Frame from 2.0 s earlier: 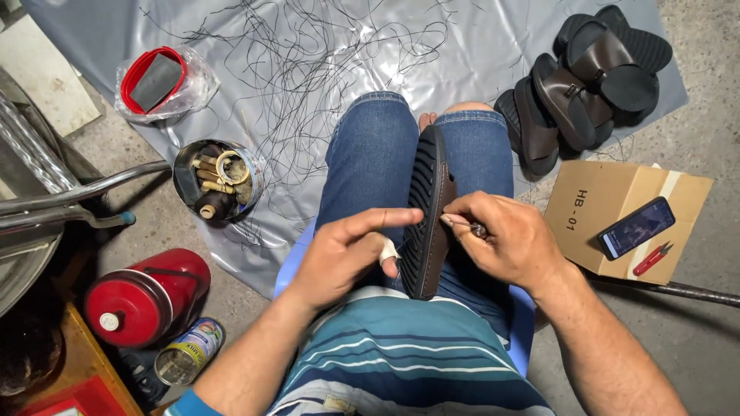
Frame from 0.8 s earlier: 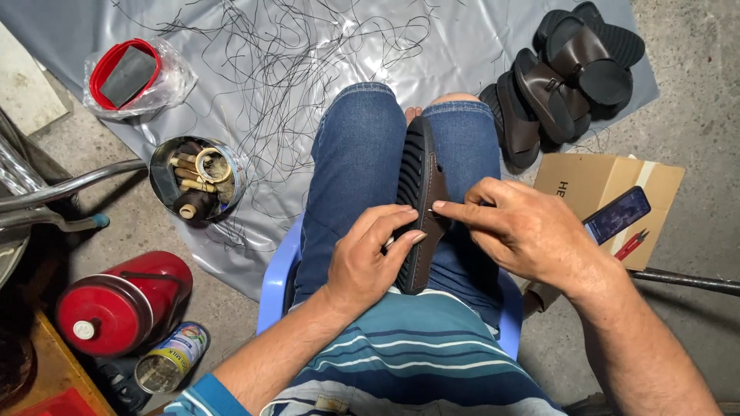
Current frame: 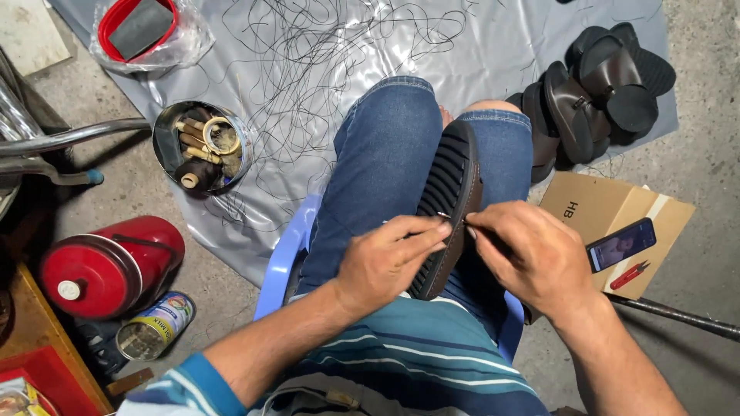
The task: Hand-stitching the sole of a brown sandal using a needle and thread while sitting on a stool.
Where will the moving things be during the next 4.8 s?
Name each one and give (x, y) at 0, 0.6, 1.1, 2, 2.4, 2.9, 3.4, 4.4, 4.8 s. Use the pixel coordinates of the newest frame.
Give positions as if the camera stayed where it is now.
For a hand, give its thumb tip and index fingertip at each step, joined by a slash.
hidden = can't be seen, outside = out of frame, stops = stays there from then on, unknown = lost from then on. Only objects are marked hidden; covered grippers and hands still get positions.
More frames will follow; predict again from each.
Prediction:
wooden-handled stitching needle: (466, 223) (471, 222) (540, 223) (483, 252) (646, 186) (615, 135) (611, 178) hidden hidden
black stitching thread: hidden hidden (507, 215) (456, 239) (500, 231) hidden hidden hidden hidden
left hand: (434, 242)/(443, 229) (439, 226)/(442, 201) (478, 254)/(488, 208) (443, 250)/(453, 245) (427, 241)/(437, 227) (439, 248)/(450, 208) (322, 169)/(325, 175) (452, 241)/(455, 220) (456, 240)/(463, 222)
right hand: (471, 232)/(469, 224) (478, 242)/(474, 219) (567, 257)/(535, 212) (473, 241)/(477, 238) (583, 200)/(573, 212) (579, 130)/(571, 138) (596, 209)/(596, 179) (505, 242)/(473, 212) (482, 223)/(471, 209)

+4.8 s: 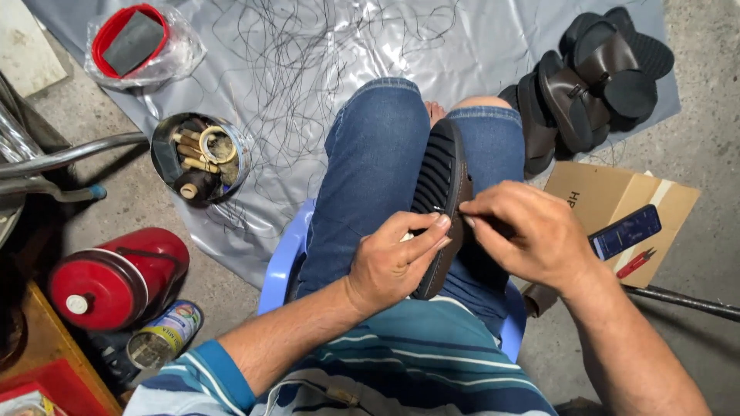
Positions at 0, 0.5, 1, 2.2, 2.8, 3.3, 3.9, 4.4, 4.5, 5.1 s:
wooden-handled stitching needle: hidden (455, 207) hidden (506, 238) (504, 230) (564, 116) (605, 134) hidden hidden hidden
black stitching thread: hidden hidden hidden (428, 220) (425, 218) (544, 154) hidden hidden hidden hidden
left hand: (447, 237)/(451, 219) (399, 235)/(406, 234) (424, 226)/(461, 197) (438, 240)/(449, 232) (429, 238)/(447, 236) (419, 265)/(430, 269) (412, 226)/(435, 196) (432, 224)/(430, 198) (451, 234)/(446, 206) (449, 229)/(446, 207)
right hand: (471, 218)/(459, 205) (474, 226)/(463, 204) (485, 237)/(468, 205) (475, 240)/(478, 236) (460, 238)/(461, 235) (542, 108)/(536, 120) (575, 131)/(565, 141) (517, 230)/(486, 200) (510, 224)/(474, 200) (503, 222)/(467, 197)

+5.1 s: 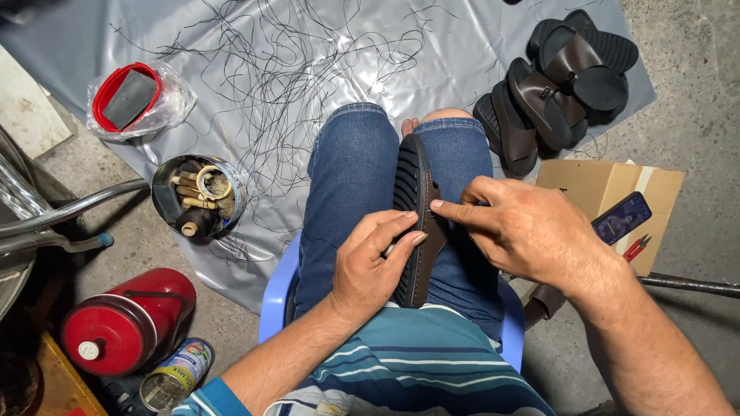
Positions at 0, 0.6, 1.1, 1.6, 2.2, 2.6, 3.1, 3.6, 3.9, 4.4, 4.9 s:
brown sandal with black ribbed sole: (416, 221) (414, 220) (419, 219) (413, 222) (425, 230) (430, 231) (428, 232) (433, 244) (425, 232) (420, 231) (421, 228)
wooden-handled stitching needle: hidden hidden hidden (436, 221) (484, 227) (517, 231) (462, 232) (529, 167) (516, 148) hidden hidden
black stitching thread: hidden hidden hidden hidden hidden (471, 216) (441, 232) hidden hidden hidden hidden
left hand: (420, 237)/(413, 217) (417, 242)/(413, 222) (429, 249)/(424, 231) (381, 268)/(390, 267) (396, 245)/(443, 208) (447, 235)/(451, 221) (427, 258)/(432, 249) (396, 304)/(412, 307) (414, 261)/(416, 220) (286, 182)/(282, 174) (427, 245)/(417, 223)
right hand: (470, 224)/(433, 205) (471, 234)/(432, 209) (450, 228)/(439, 219) (450, 236)/(441, 221) (510, 240)/(477, 200) (514, 248)/(483, 185) (455, 232)/(459, 226) (497, 167)/(487, 173) (489, 148)/(480, 155) (528, 203)/(509, 161) (486, 224)/(439, 212)

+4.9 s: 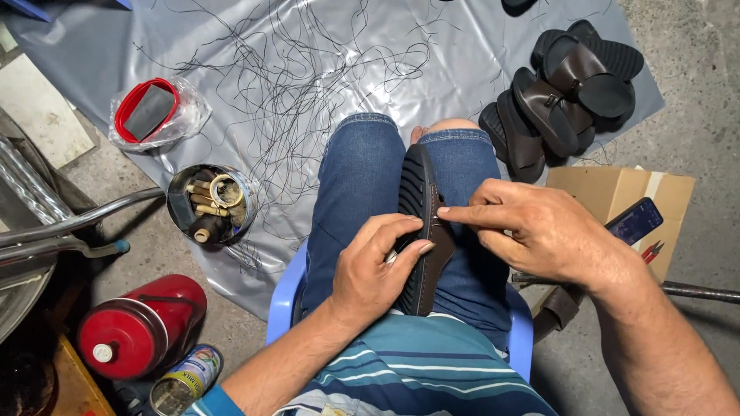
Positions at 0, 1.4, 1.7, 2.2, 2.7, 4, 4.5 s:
wooden-handled stitching needle: hidden (435, 212) (435, 213) (456, 222) (477, 231) (503, 121) (559, 159)
left hand: (428, 245)/(418, 224) (382, 249)/(388, 247) (401, 226)/(410, 193) (447, 243)/(448, 197) (426, 224)/(435, 219) (415, 243)/(420, 206) (271, 191)/(274, 193)
right hand: (486, 225)/(440, 213) (449, 226)/(436, 207) (448, 230)/(434, 209) (544, 230)/(492, 192) (459, 229)/(458, 236) (479, 114)/(470, 125) (549, 177)/(539, 166)

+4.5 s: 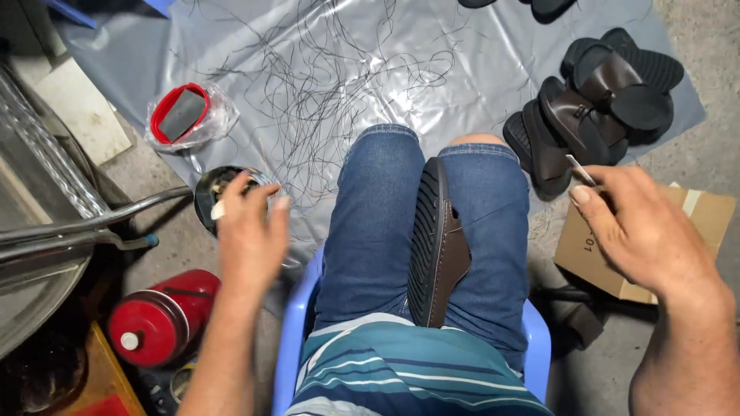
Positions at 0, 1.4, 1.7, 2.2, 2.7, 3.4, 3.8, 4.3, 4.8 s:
wooden-handled stitching needle: (585, 176) hidden (447, 222) (445, 221) (485, 210) (543, 194) (511, 217) (472, 233) (554, 145)
black stitching thread: hidden hidden hidden hidden (479, 211) (476, 217) (457, 219) (452, 232) (486, 236)
left hand: (290, 199)/(294, 201) (440, 257)/(434, 232) (414, 253)/(413, 229) (414, 232)/(422, 215) (456, 251)/(458, 203) (453, 226)/(458, 216) (444, 222)/(449, 210) (440, 248)/(445, 242) (413, 241)/(421, 217)
right hand: (573, 195)/(563, 182) (467, 225)/(447, 220) (465, 233)/(458, 222) (462, 241)/(449, 220) (565, 225)/(513, 191) (499, 198)/(496, 192) (474, 215)/(470, 213) (474, 238)/(472, 226) (523, 151)/(517, 165)

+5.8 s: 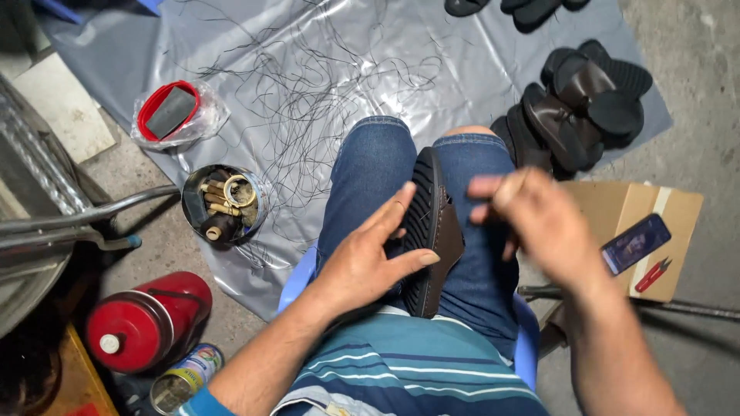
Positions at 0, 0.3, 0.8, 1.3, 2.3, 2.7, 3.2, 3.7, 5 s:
brown sandal with black ribbed sole: (431, 232) (443, 218) (428, 238) (427, 231) (429, 218) (431, 208) (427, 224) (430, 225) (432, 230)
wooden-handled stitching needle: (518, 230) (510, 256) (557, 330) (456, 239) (443, 222) (438, 216) (440, 223) hidden (532, 217)
black stitching thread: hidden hidden (466, 267) hidden hidden hidden hidden hidden (470, 244)
left hand: (431, 259)/(415, 186) (447, 265)/(442, 212) (336, 234)/(352, 231) (429, 267)/(421, 237) (427, 247)/(425, 232) (429, 245)/(422, 229) (373, 249)/(379, 248) (406, 241)/(436, 212) (408, 249)/(421, 236)
right hand: (494, 192)/(489, 202) (479, 251)/(474, 259) (531, 320)/(519, 328) (482, 264)/(450, 231) (480, 258)/(446, 220) (458, 230)/(443, 217) (460, 243)/(444, 221) (467, 249)/(449, 221) (492, 224)/(488, 225)

